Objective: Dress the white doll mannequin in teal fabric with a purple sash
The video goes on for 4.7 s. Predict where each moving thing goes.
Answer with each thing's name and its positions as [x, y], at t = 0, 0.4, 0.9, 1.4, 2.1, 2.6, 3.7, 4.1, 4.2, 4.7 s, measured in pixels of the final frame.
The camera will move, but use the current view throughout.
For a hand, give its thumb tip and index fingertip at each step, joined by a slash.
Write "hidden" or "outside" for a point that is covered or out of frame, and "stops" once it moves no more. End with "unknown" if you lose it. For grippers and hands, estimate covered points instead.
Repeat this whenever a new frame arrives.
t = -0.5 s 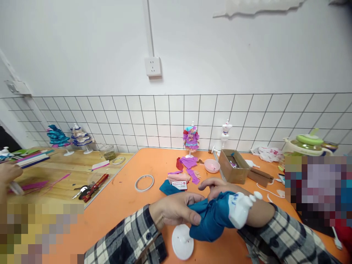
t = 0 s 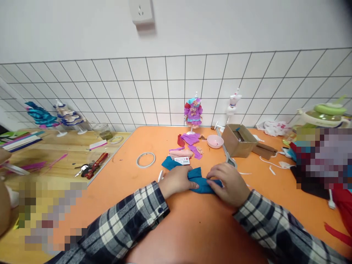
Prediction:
white mannequin wrapped in teal fabric: [201, 184] [200, 180] [201, 183] [197, 179] [197, 180] [195, 179] [199, 177] [204, 177] stops
left hand: [199, 188]/[193, 179] [197, 184]/[193, 176] [200, 188]/[198, 175] [200, 184]/[192, 162] [198, 181]/[192, 174] [190, 176]/[194, 175] [200, 184]/[201, 179] [201, 183]/[200, 179] stops
right hand: [209, 179]/[208, 176] [204, 180]/[201, 171] [202, 178]/[200, 174] [201, 173]/[199, 172] [202, 181]/[202, 180] [201, 181]/[201, 182] [203, 180]/[201, 181] [250, 164]/[246, 162] [258, 168]/[255, 170] [253, 182]/[256, 183]

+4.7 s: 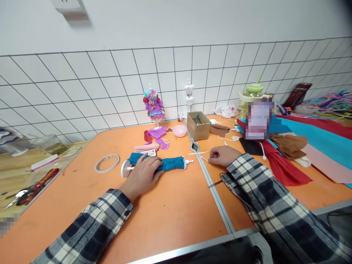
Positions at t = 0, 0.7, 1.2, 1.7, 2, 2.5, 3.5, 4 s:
short white tape strip: [203, 158] [203, 158] [203, 158] [203, 158] [205, 160] [208, 146] [200, 155] [196, 159]
right hand: [211, 159]/[214, 160] [216, 145]/[215, 146] [218, 124]/[214, 128] [195, 133]/[196, 137] [207, 163]/[209, 161] [209, 144]/[209, 146] [205, 148]/[205, 150] [201, 157]/[201, 161]

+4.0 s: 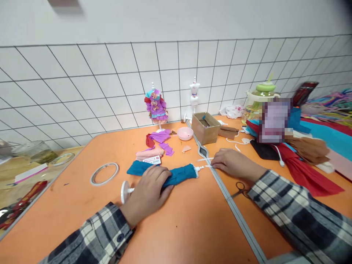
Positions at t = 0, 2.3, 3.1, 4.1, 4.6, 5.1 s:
white mannequin wrapped in teal fabric: [174, 177] [171, 184] [165, 186] [166, 185] stops
left hand: [171, 184]/[173, 177] [186, 183]/[188, 185] [161, 194]/[162, 190] [159, 190]/[164, 185] [167, 192]/[168, 180] [164, 192]/[171, 186]

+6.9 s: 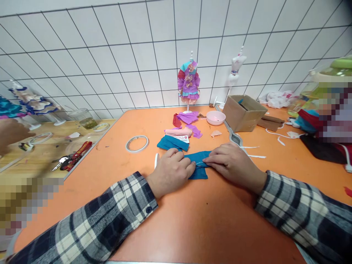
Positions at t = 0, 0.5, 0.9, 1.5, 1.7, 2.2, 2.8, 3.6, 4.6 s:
white mannequin wrapped in teal fabric: [196, 164] [198, 161] [202, 160] [202, 160] [202, 160] [203, 162] [199, 161] [205, 158] [181, 71]
left hand: [192, 164]/[191, 167] [198, 176]/[192, 176] [199, 170]/[200, 170] [196, 169]/[198, 170] [196, 168]/[197, 170] [195, 164]/[201, 158] [189, 161]/[195, 162] [194, 163]/[196, 161] [186, 79]/[187, 83]
right hand: [207, 164]/[203, 164] [206, 164]/[203, 164] [208, 161]/[205, 162] [205, 170]/[203, 166] [206, 163]/[203, 165] [205, 161]/[205, 163] [204, 161]/[206, 158] [228, 160]/[213, 145] [191, 119]/[183, 115]

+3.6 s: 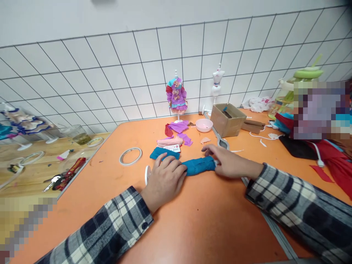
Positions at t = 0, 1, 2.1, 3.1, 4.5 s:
white mannequin wrapped in teal fabric: [193, 167] [160, 94] [155, 109] [197, 113] [195, 111]
left hand: [184, 173]/[187, 170] [167, 103]/[170, 104] [172, 111]/[171, 104] [177, 179]/[187, 174] [142, 167]/[146, 162]
right hand: [217, 166]/[203, 153] [176, 134]/[170, 130] [170, 157]/[168, 157] [191, 139]/[193, 136] [187, 193]/[177, 180]

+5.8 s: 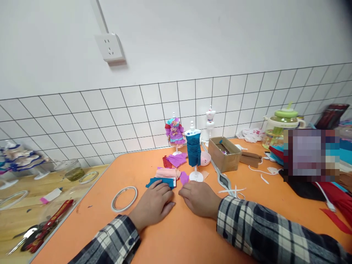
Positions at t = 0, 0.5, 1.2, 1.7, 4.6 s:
purple fabric strip: [184, 178] [178, 199] [175, 199] [175, 199] [176, 203]
left hand: [174, 203]/[174, 201] [176, 207]/[180, 191] [181, 203]/[177, 207] [174, 200]/[174, 208] [182, 196]/[182, 205]
right hand: [185, 196]/[183, 196] [184, 197]/[177, 199] [186, 186]/[185, 186] [212, 170]/[205, 156] [296, 176]/[294, 173]

